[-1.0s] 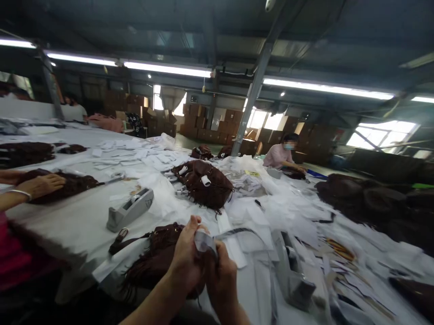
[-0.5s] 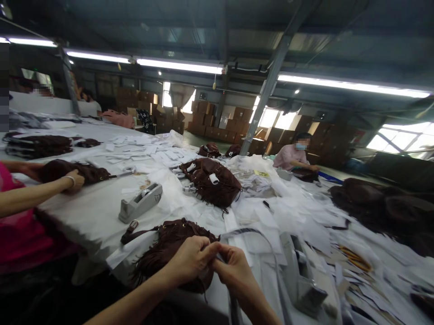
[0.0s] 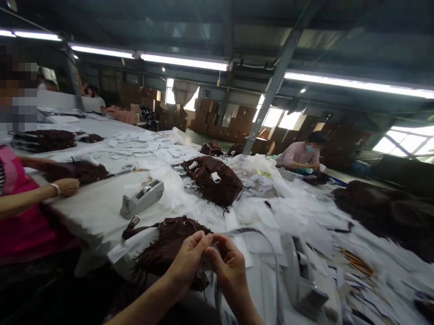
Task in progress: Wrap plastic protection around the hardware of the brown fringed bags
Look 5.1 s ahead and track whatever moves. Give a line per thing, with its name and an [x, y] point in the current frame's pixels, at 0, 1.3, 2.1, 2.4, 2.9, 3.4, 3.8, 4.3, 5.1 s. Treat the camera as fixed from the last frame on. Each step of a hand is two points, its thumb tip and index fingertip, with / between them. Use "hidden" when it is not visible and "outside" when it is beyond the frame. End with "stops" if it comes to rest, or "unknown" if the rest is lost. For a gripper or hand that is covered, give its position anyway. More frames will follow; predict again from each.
gray plastic-wrapped bag strap: [210, 248] [222, 229] [224, 205] [225, 193] [220, 204] [231, 196] [230, 187] [226, 194] [221, 201]
left hand: [214, 234]/[203, 246] [225, 208]/[221, 218] [241, 198]/[230, 200] [217, 165]/[219, 178] [219, 174]/[219, 187] [234, 171]/[231, 183] [227, 157]/[224, 170] [220, 172]/[222, 180] [218, 178]/[215, 186]
right hand: [208, 245]/[210, 236] [209, 234]/[214, 235] [223, 210]/[222, 209] [223, 203]/[227, 211] [215, 213]/[221, 215] [223, 205]/[228, 207] [228, 196]/[227, 202] [226, 200]/[223, 205] [218, 207]/[217, 210]

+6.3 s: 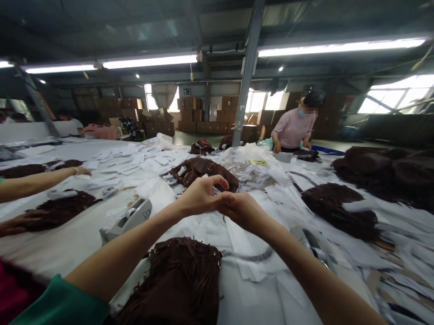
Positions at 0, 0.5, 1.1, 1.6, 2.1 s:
gray plastic-wrapped bag strap: [220, 191] [232, 204] [231, 197] [225, 221] [221, 224]
left hand: [234, 199]/[227, 195] [247, 199]/[237, 197] [234, 180]/[227, 186] [237, 216]/[231, 213] [220, 200]/[215, 203]
right hand: [217, 209]/[220, 208] [224, 212]/[230, 212] [224, 203]/[228, 204] [219, 233]/[224, 226] [217, 237]/[224, 231]

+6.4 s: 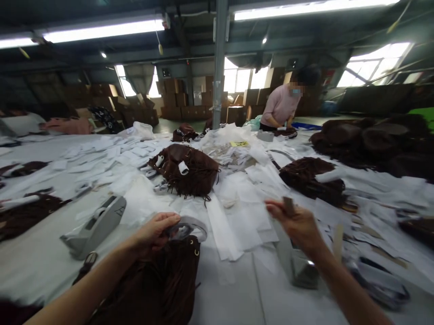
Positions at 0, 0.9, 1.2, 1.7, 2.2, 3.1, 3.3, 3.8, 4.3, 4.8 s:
gray plastic-wrapped bag strap: [187, 229] [184, 212] [187, 208] [190, 211] [191, 213] [195, 222] [192, 221] [189, 224] [184, 226] [183, 233]
tan and white paper strip: hidden hidden [194, 205] [213, 198] [199, 245] [192, 228] [188, 225] [183, 218] [180, 215] [186, 224]
left hand: [182, 215]/[178, 225] [176, 202]/[178, 216] [182, 198]/[183, 206] [184, 199]/[183, 209] [183, 201]/[180, 210] [186, 213]/[186, 211] [185, 214]/[186, 218] [182, 216]/[180, 223] [183, 221]/[178, 228] [182, 235]/[182, 241]

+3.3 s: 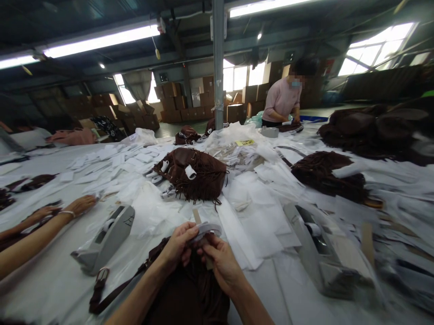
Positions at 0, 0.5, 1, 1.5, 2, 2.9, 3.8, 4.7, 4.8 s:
gray plastic-wrapped bag strap: [207, 234] [204, 238] [199, 241] [199, 249] [200, 259] [191, 243] [194, 255] [206, 247] [207, 248]
tan and white paper strip: [203, 238] [196, 232] [194, 228] [200, 238] [199, 256] [190, 243] [194, 251] [202, 241] [202, 241]
left hand: [198, 227]/[199, 230] [195, 229]/[194, 237] [198, 236]/[192, 243] [198, 251]/[198, 258] [197, 265]/[198, 268] [195, 248]/[190, 257] [196, 238]/[196, 248] [202, 240]/[197, 253] [203, 241]/[198, 253]
right hand: [201, 241]/[199, 236] [203, 243]/[207, 239] [209, 236]/[206, 238] [199, 246]/[204, 247] [205, 251]/[203, 258] [199, 243]/[197, 250] [203, 249]/[193, 237] unknown

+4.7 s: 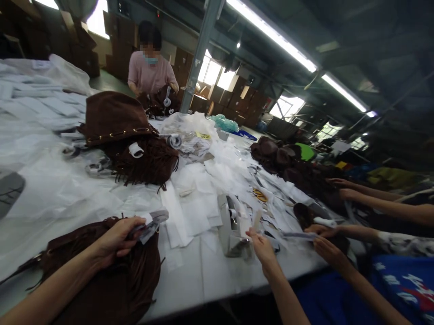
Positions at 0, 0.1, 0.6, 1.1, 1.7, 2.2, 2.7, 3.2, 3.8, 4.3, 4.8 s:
gray plastic-wrapped bag strap: [151, 225] [150, 225] [149, 225] [153, 225] [158, 224] [158, 223] [156, 214] [155, 213] [154, 211] [151, 218] [154, 223]
piece of clear tape: hidden hidden [249, 234] [247, 259] [157, 238] [151, 222] [147, 218] hidden hidden hidden hidden

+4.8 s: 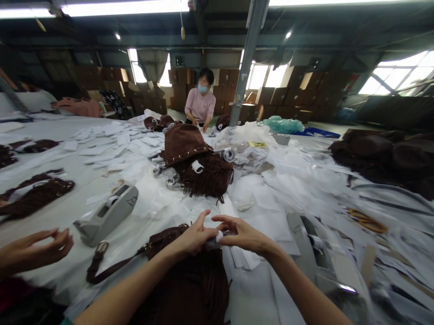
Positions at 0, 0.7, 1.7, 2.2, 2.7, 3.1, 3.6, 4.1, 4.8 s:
brown fringed bag: [190, 282] [190, 282] [163, 310] [170, 303] [176, 298] [180, 295] [181, 292] [179, 290] [175, 299]
gray plastic-wrapped bag strap: [214, 240] [226, 217] [223, 219] stops
left hand: [218, 229]/[210, 211] [141, 247]/[144, 269] [142, 208]/[152, 191] unknown
right hand: [218, 240]/[208, 221] [196, 233]/[195, 223] [163, 287]/[168, 268] unknown

